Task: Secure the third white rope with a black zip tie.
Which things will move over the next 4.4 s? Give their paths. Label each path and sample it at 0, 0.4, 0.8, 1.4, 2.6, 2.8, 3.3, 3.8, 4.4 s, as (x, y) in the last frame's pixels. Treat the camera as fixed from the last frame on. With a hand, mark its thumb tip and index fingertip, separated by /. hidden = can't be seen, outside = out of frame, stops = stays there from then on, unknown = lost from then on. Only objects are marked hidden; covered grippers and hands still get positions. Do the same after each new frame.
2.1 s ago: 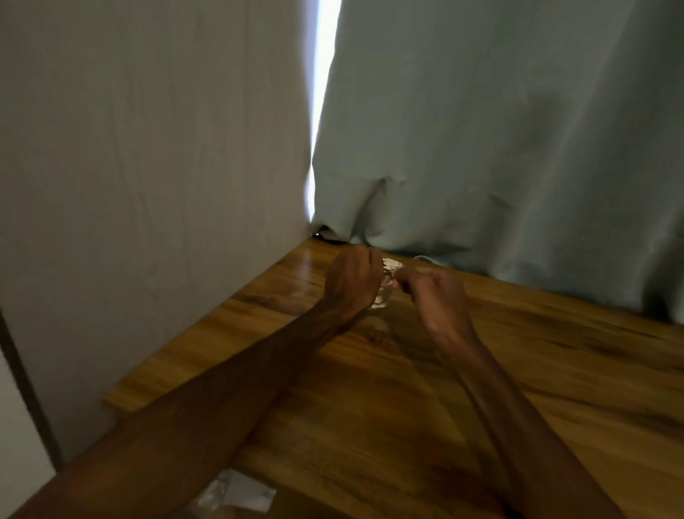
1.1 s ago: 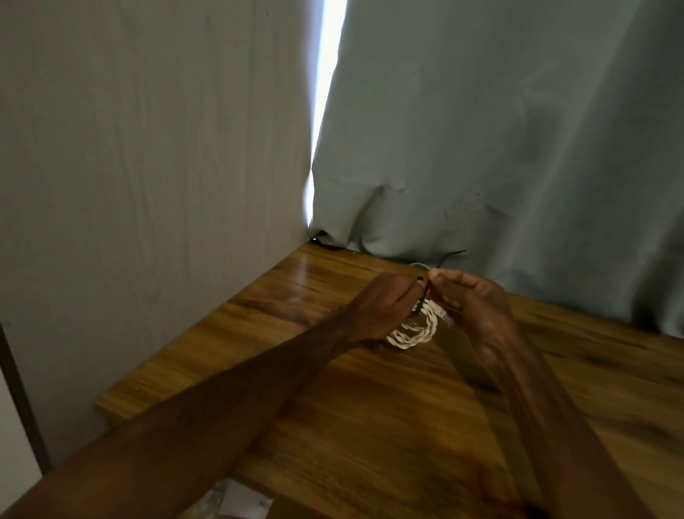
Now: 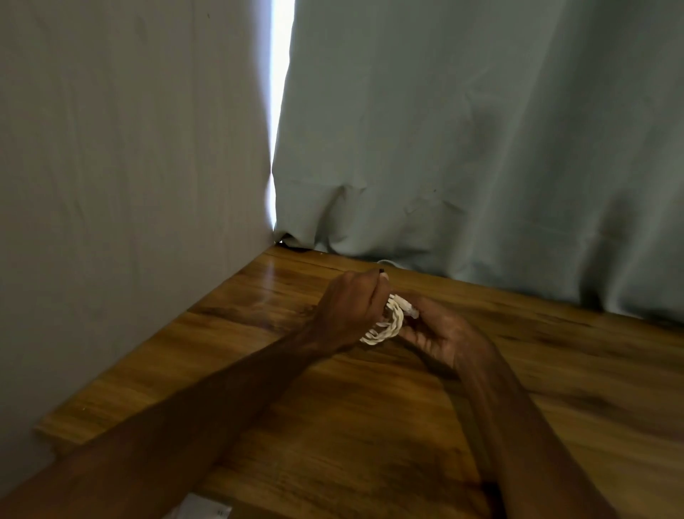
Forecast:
coiled white rope bundle: (387, 320) (350, 290) (362, 289) (354, 310) (360, 311) stops
black zip tie: hidden hidden hidden (356, 284) (366, 285) (368, 283) stops
left hand: (385, 271)/(378, 294) (331, 255)/(331, 272) (341, 258)/(341, 274) (348, 261)/(350, 286) (365, 267)/(376, 276) (367, 268)/(370, 261) (367, 269)/(371, 266) (370, 267)/(376, 263) (370, 269)/(371, 271)
right hand: (396, 300)/(384, 303) (357, 288)/(347, 293) (360, 305)/(351, 323) (362, 275)/(360, 273) (376, 275)/(379, 276) (376, 274)/(379, 273) (381, 275)/(381, 269) stops

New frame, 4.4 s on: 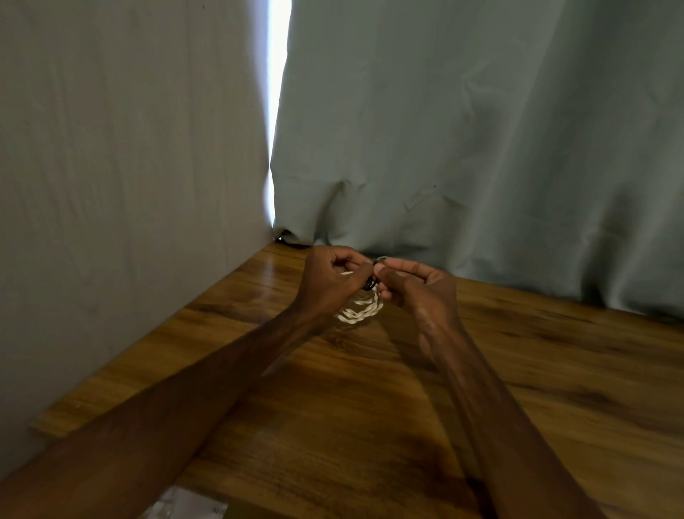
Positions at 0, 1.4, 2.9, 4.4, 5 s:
coiled white rope bundle: (360, 302) (371, 336) (381, 316) (391, 316) (384, 305)
black zip tie: (372, 279) (386, 316) (388, 302) (416, 282) (407, 270)
left hand: (369, 265)/(370, 267) (392, 288)/(398, 308) (399, 284)/(399, 301) (403, 294)/(408, 304) (397, 283)/(400, 296)
right hand: (379, 271)/(385, 267) (412, 277)/(406, 276) (406, 283)/(403, 278) (427, 268)/(426, 266) (426, 264)/(425, 261)

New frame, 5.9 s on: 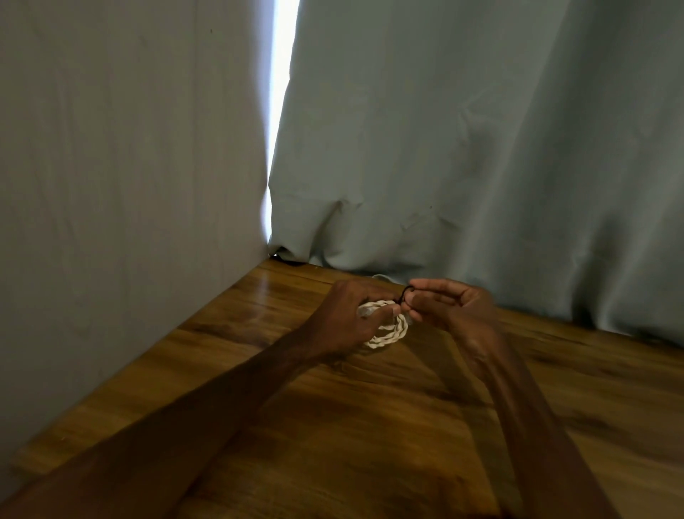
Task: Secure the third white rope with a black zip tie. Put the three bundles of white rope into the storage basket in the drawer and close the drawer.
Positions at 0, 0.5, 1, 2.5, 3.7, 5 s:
coiled white rope bundle: (384, 324) (386, 326) (382, 325) (384, 330) (393, 329) outside
black zip tie: (404, 294) (405, 297) (404, 297) (398, 304) (398, 296) outside
left hand: (397, 305)/(407, 304) (399, 307)/(406, 301) (398, 306)/(406, 300) (393, 312)/(398, 319) (397, 306)/(400, 308) outside/(655, 482)
right hand: (412, 303)/(413, 287) (414, 308)/(416, 288) (412, 309)/(413, 290) (404, 310)/(403, 300) (390, 342)/(392, 324) outside

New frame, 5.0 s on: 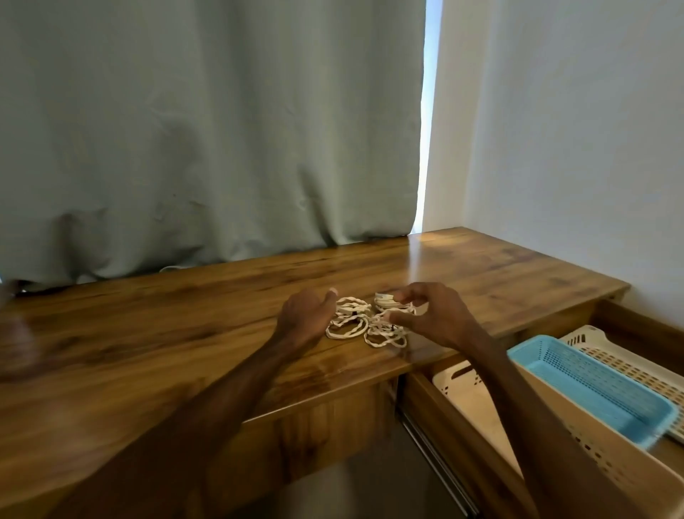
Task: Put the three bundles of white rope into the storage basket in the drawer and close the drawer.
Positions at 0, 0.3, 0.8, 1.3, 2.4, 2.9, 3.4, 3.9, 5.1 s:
coiled white rope bundle: (348, 318) (349, 317) (360, 325) (360, 325) (360, 325) (360, 325) (360, 325) (429, 301) (609, 341)
coiled white rope bundle: (385, 333) (381, 327) (461, 358) (483, 415) stops
coiled white rope bundle: (392, 305) (392, 305) (392, 305) (392, 305) (465, 298) (542, 371) (552, 377) stops
black zip tie: (354, 314) hidden hidden hidden (385, 311) (385, 311) hidden hidden hidden
left hand: (333, 287)/(321, 320) (343, 307)/(331, 307) (355, 331)/(335, 303) (353, 336)/(332, 306) (376, 329)/(358, 287) (394, 326)/(363, 290) (380, 318)/(364, 296) (387, 311)/(382, 301) (494, 335)/(475, 328)
right hand: (387, 320)/(396, 303) (373, 347)/(383, 312) (447, 357)/(468, 353) (475, 416)/(488, 411) (465, 310)/(470, 297) (549, 385)/(559, 378) (400, 317)/(410, 284) (429, 300)/(436, 293) (617, 347)/(625, 346)

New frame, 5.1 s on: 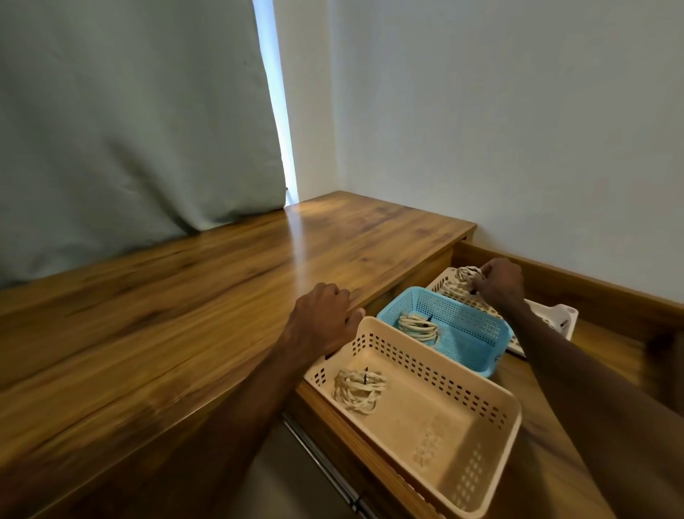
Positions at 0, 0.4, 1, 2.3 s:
coiled white rope bundle: (462, 284) (457, 290) (462, 340) (462, 340)
wooden drawer: (497, 385) (497, 385) (497, 385) (466, 365)
left hand: (362, 305)/(346, 301) (360, 303)/(344, 305) (459, 472)/(451, 416) outside
right hand: (470, 285)/(476, 283) (463, 290)/(470, 295) (451, 336)/(459, 331) outside

